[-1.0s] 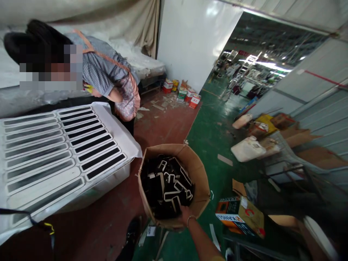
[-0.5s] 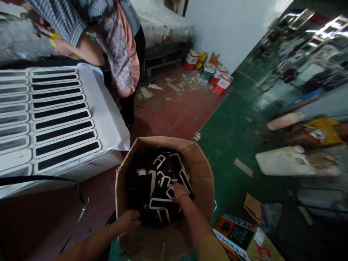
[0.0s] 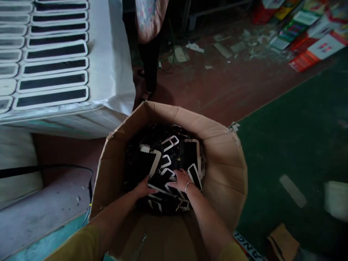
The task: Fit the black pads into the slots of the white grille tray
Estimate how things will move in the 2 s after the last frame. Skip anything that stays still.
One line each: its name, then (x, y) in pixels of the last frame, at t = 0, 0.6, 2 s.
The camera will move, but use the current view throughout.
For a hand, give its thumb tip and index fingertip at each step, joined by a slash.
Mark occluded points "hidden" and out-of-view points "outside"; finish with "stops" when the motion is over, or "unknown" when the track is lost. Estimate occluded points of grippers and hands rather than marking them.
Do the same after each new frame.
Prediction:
bunch of black pads with white rims: (163, 186) (155, 219) (173, 208)
left hand: (155, 192)/(148, 177) (134, 235)/(151, 207) (117, 216)/(123, 213)
right hand: (168, 184)/(175, 173) (175, 251)/(168, 212) (193, 247)/(187, 226)

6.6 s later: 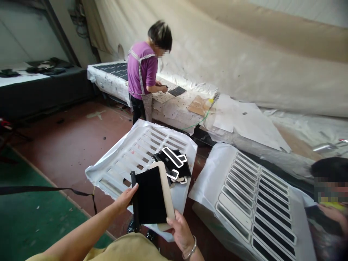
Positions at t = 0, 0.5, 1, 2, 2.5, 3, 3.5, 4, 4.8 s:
black pad with white rim: (154, 196) (140, 207) (136, 174) (138, 202) (142, 203) (138, 203) (138, 202) (138, 204) (139, 198)
black pad with white rim: (134, 199) (129, 193) (125, 188) (88, 177) (95, 177) (97, 174) (96, 175) (101, 173) (126, 180)
right hand: (168, 218)/(166, 211) (151, 212)/(146, 190) (145, 188)/(145, 172) (146, 209)/(145, 195) (148, 210)/(149, 197) (139, 212)/(141, 198) (138, 211)/(141, 198) (135, 216)/(134, 203) (140, 179)/(146, 176)

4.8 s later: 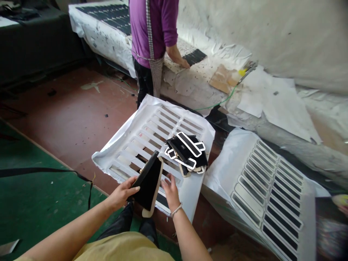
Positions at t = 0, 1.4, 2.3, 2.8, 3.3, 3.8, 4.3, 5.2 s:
black pad with white rim: (148, 183) (156, 214) (164, 173) (168, 191) (163, 184) stops
left hand: (141, 187)/(144, 180) (152, 202)/(157, 201) (150, 191)/(152, 189) (145, 174)/(150, 178) (148, 177)/(147, 180) (147, 176)/(146, 177) (146, 176)/(144, 178) (144, 175)/(143, 173)

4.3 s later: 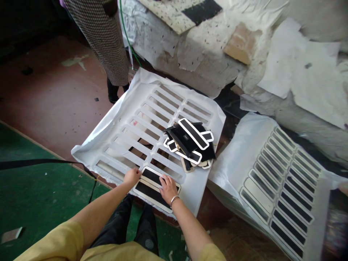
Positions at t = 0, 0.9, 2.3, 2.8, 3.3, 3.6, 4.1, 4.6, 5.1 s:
black pad with white rim: (194, 134) (193, 131) (182, 158) (173, 161) (172, 165) (171, 167) (167, 169) (168, 169) (171, 169)
left hand: (141, 173)/(139, 176) (138, 174)/(137, 170) (171, 148)/(168, 144) (159, 159)/(156, 156) (152, 162)/(152, 162) (159, 162)/(161, 162) (152, 163)/(150, 164) (153, 163)/(149, 166) (152, 161)/(147, 165)
right hand: (161, 188)/(160, 177) (194, 144)/(201, 138) (187, 166)/(184, 156) (180, 171)/(181, 157) (178, 176)/(179, 161) (177, 174)/(176, 161) (167, 176)/(169, 164) (169, 174)/(169, 166) (191, 147)/(187, 136)

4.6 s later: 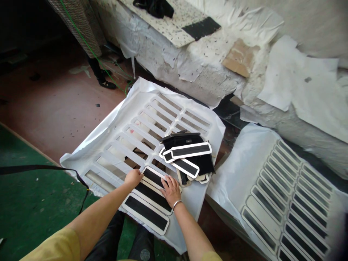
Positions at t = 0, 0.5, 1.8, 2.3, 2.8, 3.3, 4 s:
black pad with white rim: (191, 150) (192, 150) (128, 168) (111, 165) (103, 186) (107, 184) (104, 178)
left hand: (144, 176)/(140, 179) (144, 173)/(138, 178) (113, 178)/(121, 173) (72, 186)/(75, 189) (73, 169)/(82, 172) unknown
right hand: (161, 189)/(161, 180) (186, 160)/(182, 148) (117, 167)/(130, 161) (100, 170)/(111, 153) (102, 189)/(98, 172) (103, 193)/(101, 172) (100, 186)/(101, 172)

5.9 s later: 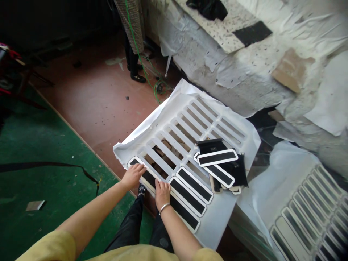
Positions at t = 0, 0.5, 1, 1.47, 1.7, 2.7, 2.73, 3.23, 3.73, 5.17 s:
black pad with white rim: (217, 157) (220, 158) (231, 152) (186, 171) (175, 163) (158, 162) (158, 162) (156, 163) stops
left hand: (141, 174)/(146, 170) (149, 192)/(152, 182) (158, 183)/(159, 175) (179, 173)/(178, 168) (171, 170)/(169, 166) (149, 153)/(149, 155) (148, 153)/(147, 155) (142, 154)/(139, 157) (141, 154)/(138, 153) (153, 172)/(156, 162)
right hand: (159, 187)/(157, 180) (212, 164)/(217, 164) (234, 154)/(231, 152) (190, 171)/(192, 160) (171, 173)/(184, 156) (157, 170)/(162, 156) (157, 170)/(161, 156) (155, 171)/(156, 160) (154, 171)/(155, 161) unknown

